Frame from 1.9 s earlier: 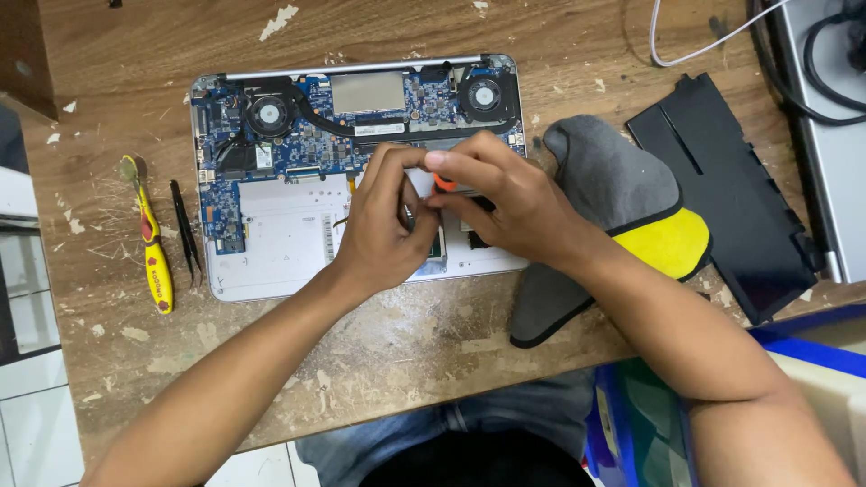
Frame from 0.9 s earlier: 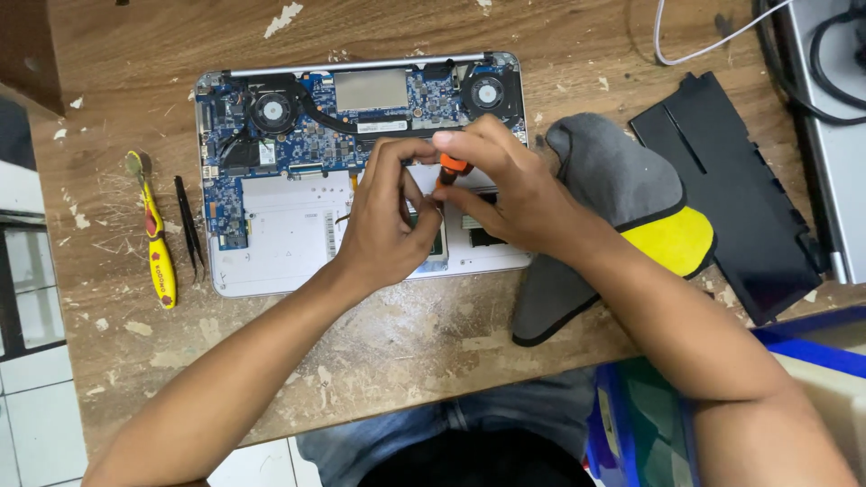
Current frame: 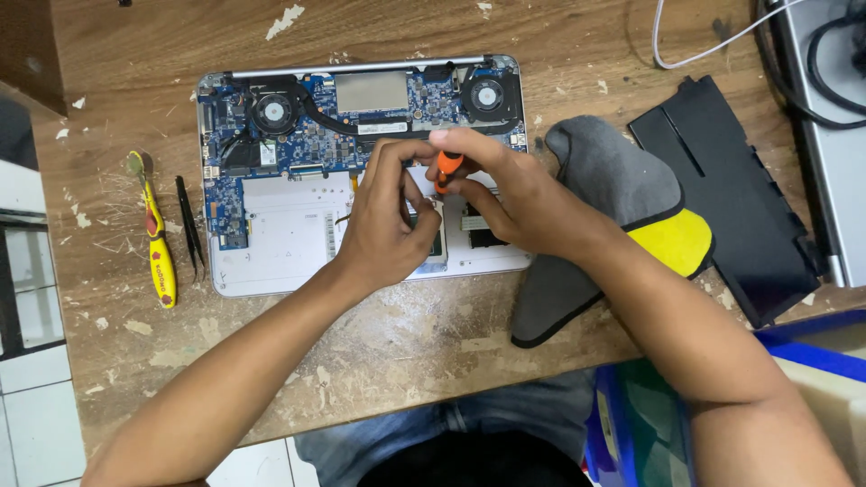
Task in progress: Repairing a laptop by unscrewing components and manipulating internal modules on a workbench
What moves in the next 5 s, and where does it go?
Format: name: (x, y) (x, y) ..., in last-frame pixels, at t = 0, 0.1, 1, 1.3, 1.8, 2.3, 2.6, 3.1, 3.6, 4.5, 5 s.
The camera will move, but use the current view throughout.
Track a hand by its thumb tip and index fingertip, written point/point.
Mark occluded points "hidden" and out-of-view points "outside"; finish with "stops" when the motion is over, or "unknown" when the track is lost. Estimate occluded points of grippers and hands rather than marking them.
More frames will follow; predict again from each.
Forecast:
right hand: (451, 183)/(432, 128) (447, 188)/(438, 127) (450, 193)/(430, 147) (439, 202)/(434, 144) (449, 193)/(436, 143) (447, 196)/(428, 149) (435, 201)/(430, 146) (442, 198)/(431, 143) (443, 189)/(441, 132) (448, 192)/(435, 141) (440, 200)/(439, 146)

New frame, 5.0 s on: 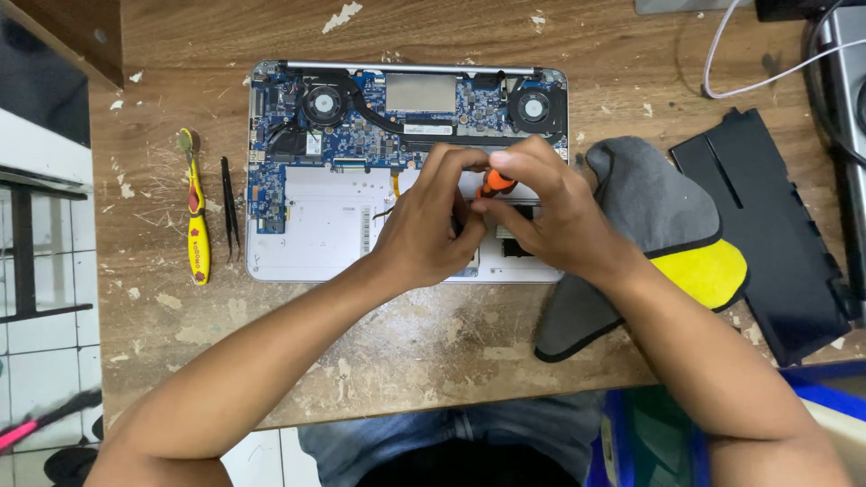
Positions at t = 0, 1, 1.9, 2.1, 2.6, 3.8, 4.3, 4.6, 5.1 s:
right hand: (481, 205)/(492, 151) (482, 209)/(473, 164) (478, 209)/(486, 157) (485, 197)/(497, 145) (493, 200)/(494, 147) (483, 201)/(482, 153) (494, 193)/(497, 138) (481, 207)/(494, 146) (489, 204)/(490, 149)

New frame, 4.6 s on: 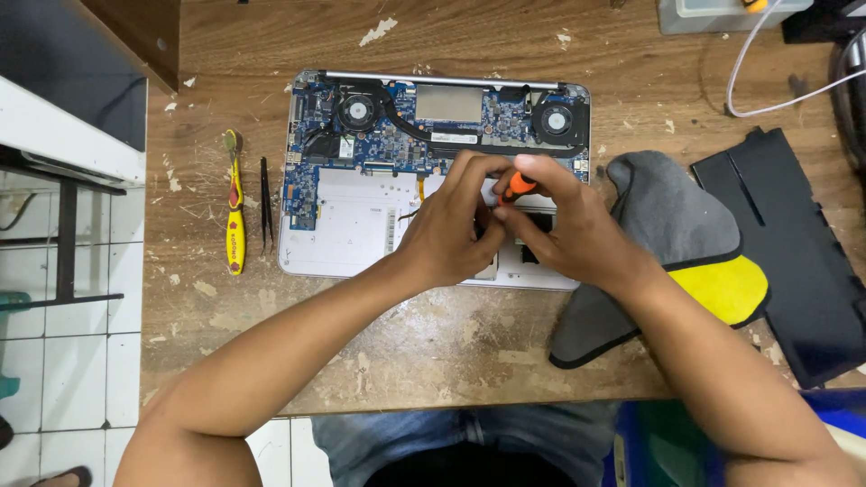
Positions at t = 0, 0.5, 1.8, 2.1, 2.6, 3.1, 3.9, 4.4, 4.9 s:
right hand: (503, 213)/(519, 154) (511, 210)/(515, 157) (502, 212)/(515, 159) (512, 205)/(514, 152) (510, 207)/(512, 161) (510, 204)/(522, 157) (513, 205)/(515, 154) (509, 208)/(514, 162) (501, 216)/(502, 174)

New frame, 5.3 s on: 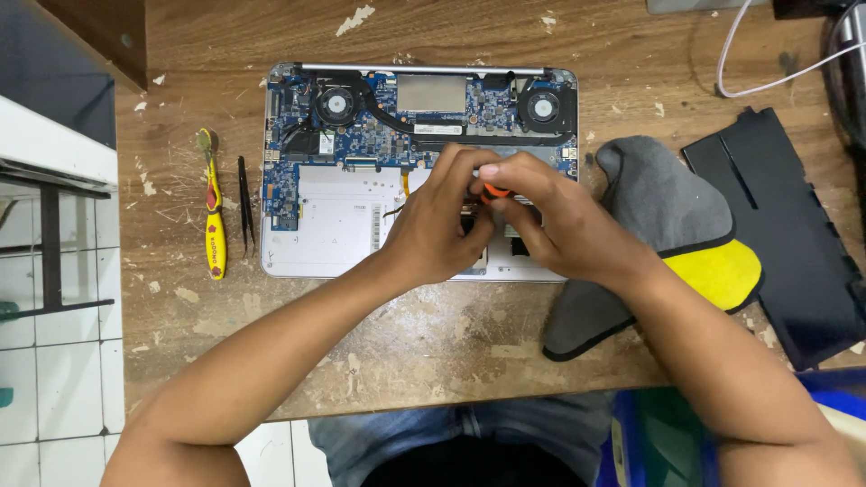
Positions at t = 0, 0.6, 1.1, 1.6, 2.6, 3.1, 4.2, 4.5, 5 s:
orange and black screwdriver: (495, 191) (495, 191) (501, 183) (500, 185) (501, 175) (506, 174) (501, 185) (507, 176) (507, 177)
right hand: (491, 204)/(477, 168) (494, 207)/(482, 165) (492, 204)/(493, 157) (489, 210)/(487, 158) (508, 193)/(499, 140) (497, 196)/(506, 135) (493, 202)/(487, 155) (498, 192)/(500, 141) (494, 198)/(503, 144)

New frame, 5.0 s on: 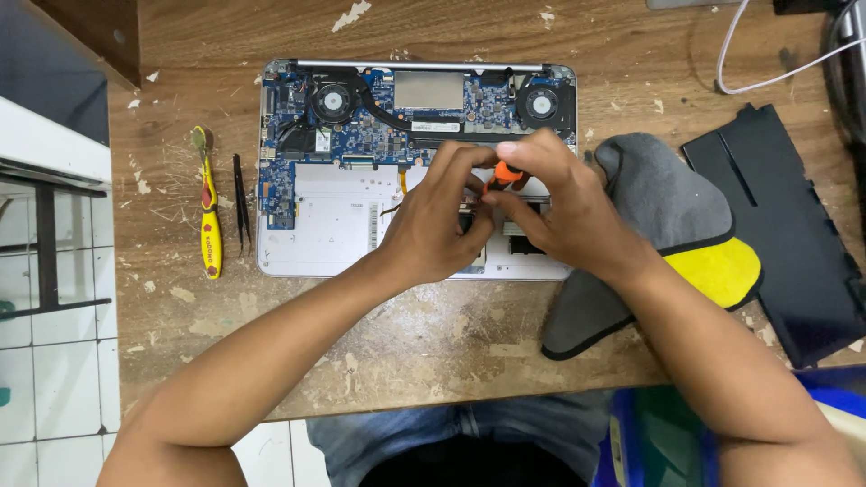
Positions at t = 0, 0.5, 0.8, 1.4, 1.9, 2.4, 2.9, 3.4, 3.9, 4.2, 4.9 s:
right hand: (492, 197)/(501, 142) (486, 206)/(487, 150) (496, 196)/(493, 147) (497, 194)/(502, 140) (491, 196)/(503, 139) (496, 200)/(501, 133) (502, 200)/(498, 140) (501, 198)/(490, 151) (501, 196)/(497, 143) (481, 215)/(483, 158) (488, 204)/(490, 151)

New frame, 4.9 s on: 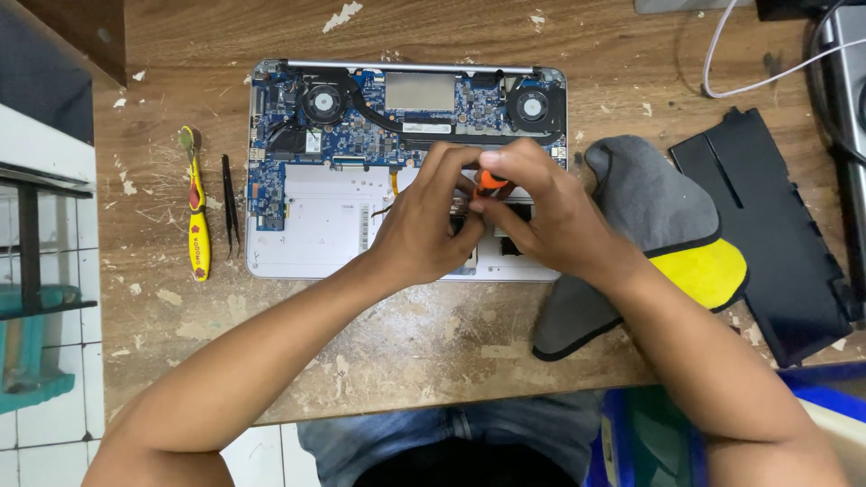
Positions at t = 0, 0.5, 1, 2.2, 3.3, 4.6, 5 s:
right hand: (480, 205)/(481, 152) (479, 207)/(478, 157) (484, 203)/(478, 150) (483, 206)/(484, 147) (488, 201)/(487, 141) (480, 203)/(494, 137) (491, 196)/(493, 137)

